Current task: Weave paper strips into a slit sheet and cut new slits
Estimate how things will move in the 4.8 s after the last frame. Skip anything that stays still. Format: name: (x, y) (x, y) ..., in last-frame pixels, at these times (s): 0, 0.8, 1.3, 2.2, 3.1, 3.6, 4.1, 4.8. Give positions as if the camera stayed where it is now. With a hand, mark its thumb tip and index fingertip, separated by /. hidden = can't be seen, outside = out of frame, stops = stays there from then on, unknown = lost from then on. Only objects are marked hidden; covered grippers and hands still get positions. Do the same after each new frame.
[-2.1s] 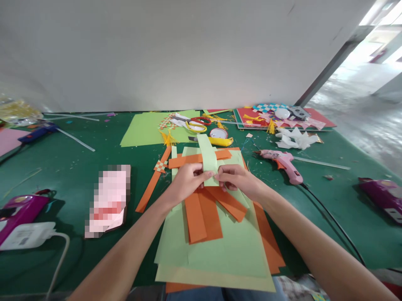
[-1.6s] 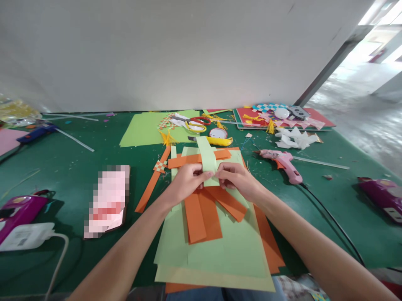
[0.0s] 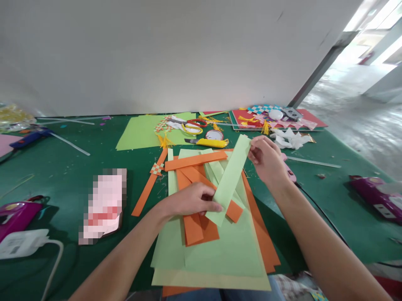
light green paper strip: (230, 179) (208, 209) (207, 209) (200, 209) (200, 216) (203, 210) (211, 207) (216, 192)
left hand: (225, 210)/(213, 214) (216, 175)/(198, 186) (215, 175)/(198, 186) (213, 175)/(196, 186) (218, 181)/(201, 191) (214, 175)/(198, 185) (212, 173)/(194, 183) (218, 180)/(202, 188)
right hand: (252, 142)/(256, 145) (216, 166)/(221, 173) (213, 168)/(222, 176) (216, 187)/(219, 190) (225, 179)/(231, 180) (224, 169)/(227, 173) (214, 167)/(219, 173) (214, 169)/(222, 176)

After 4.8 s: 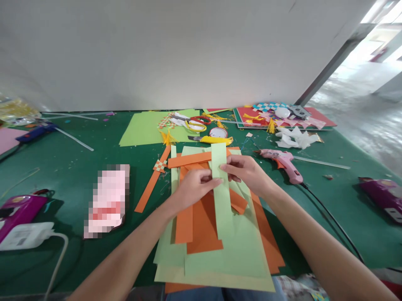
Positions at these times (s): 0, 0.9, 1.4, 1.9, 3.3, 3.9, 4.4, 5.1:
light green paper strip: (221, 191) (220, 189) (221, 187) (214, 176) (195, 180) (223, 170) (227, 174) (233, 180)
orange paper strip: (236, 201) (236, 201) (236, 201) (236, 201) (236, 201) (236, 201) (221, 194) (202, 206)
left hand: (223, 178)/(206, 186) (224, 179)/(217, 181) (225, 180)/(208, 188) (217, 172)/(210, 180) (209, 166)/(211, 166) (207, 166)/(215, 163) (217, 202)/(232, 196) (201, 170)/(203, 155)
right hand: (219, 166)/(228, 174) (220, 165)/(229, 173) (221, 163)/(229, 171) (217, 170)/(224, 179) (224, 161)/(220, 174) (231, 153)/(233, 164) unknown

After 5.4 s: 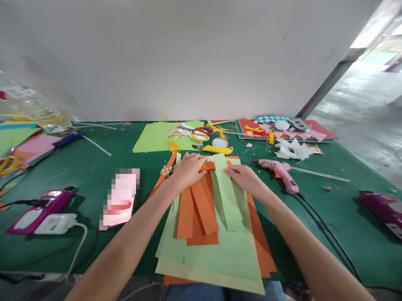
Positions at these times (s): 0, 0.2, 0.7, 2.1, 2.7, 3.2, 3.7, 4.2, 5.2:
light green paper strip: (227, 191) (228, 191) (229, 196) (222, 191) (219, 191) (217, 191) (215, 191) (218, 191) (219, 186)
yellow utility knife: (215, 149) (215, 149) (215, 149) (215, 149) (215, 149) (215, 149) (212, 148) (265, 196) (268, 231)
orange paper strip: (207, 166) (199, 160) (192, 187) (179, 187) stops
orange paper strip: (203, 203) (203, 203) (207, 208) (188, 231) (188, 231) (188, 231) (188, 231) (188, 231) hidden
left hand: (207, 170)/(210, 158) (204, 164)/(201, 153) (214, 198)/(211, 179) (231, 202)/(225, 185) (226, 202)/(224, 182) (224, 204)/(223, 182) (223, 205)/(222, 187) (222, 203)/(224, 188) (227, 208)/(231, 196)
right hand: (224, 168)/(235, 179) (225, 168)/(235, 179) (225, 169)/(229, 179) (225, 170)/(230, 178) (286, 182)/(290, 187) (236, 158)/(237, 156) (217, 151)/(214, 147) (272, 204)/(260, 185) (278, 244)/(255, 222)

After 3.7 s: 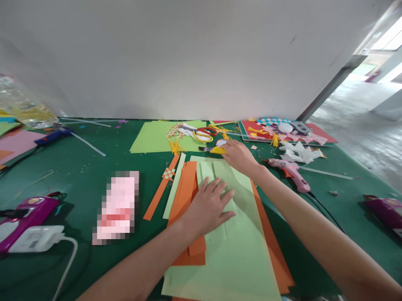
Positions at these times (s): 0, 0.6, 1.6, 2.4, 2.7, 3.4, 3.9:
light green paper strip: (226, 196) (229, 197) (230, 191) (229, 190) (229, 188) (229, 188) hidden
yellow utility knife: (217, 150) (278, 202) (283, 240) (280, 248) (278, 251) (269, 253) (271, 250)
left hand: (236, 213)/(233, 192) (235, 211)/(234, 194) (241, 216)/(243, 203) stops
right hand: (225, 153)/(221, 149) (288, 211)/(275, 191) (298, 255)/(271, 231) unknown

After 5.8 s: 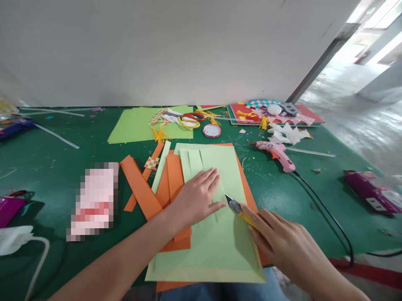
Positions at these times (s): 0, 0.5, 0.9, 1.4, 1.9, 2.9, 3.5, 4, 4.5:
light green paper strip: (214, 184) (215, 185) (215, 186) (218, 192) (219, 193) (220, 195) (221, 198) stops
light green paper strip: (195, 164) (195, 164) (195, 164) (195, 164) (195, 164) (195, 164) (203, 192) (201, 183) (212, 183)
yellow utility knife: (248, 217) (242, 203) (243, 201) (246, 213) (243, 202) (235, 172) (237, 166) (245, 171) (245, 171)
right hand: (254, 227)/(242, 207) (249, 209)/(238, 194) (247, 206)/(237, 191) (252, 220)/(241, 202) (248, 206)/(239, 191) (237, 175)/(230, 165) (231, 187)/(226, 172) (219, 206)/(212, 191) (221, 189)/(233, 208)

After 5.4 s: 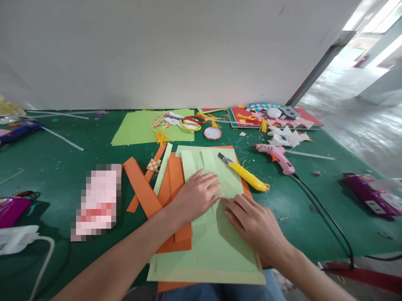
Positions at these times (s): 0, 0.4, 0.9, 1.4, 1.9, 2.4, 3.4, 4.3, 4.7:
light green paper strip: (212, 180) (214, 179) (210, 176) (210, 175) (210, 176) (210, 176) (210, 176) (214, 197) (214, 197)
yellow utility knife: (244, 173) (240, 171) (252, 190) (263, 222) (261, 223) (253, 225) (250, 208) (250, 213) (250, 205)
left hand: (221, 195)/(223, 186) (222, 197)/(224, 189) (223, 198)/(222, 182) (224, 197)/(223, 184) (223, 197)/(223, 183) (222, 195)/(223, 184) (221, 194)/(224, 184) (228, 207)/(225, 189) (227, 207)/(221, 180)
right hand: (230, 209)/(224, 201) (241, 178)/(236, 165) (259, 199)/(243, 183) (275, 237)/(253, 223) (272, 237)/(250, 222) (261, 243)/(243, 224) (258, 224)/(241, 207) (259, 229)/(243, 211) (256, 218)/(240, 202)

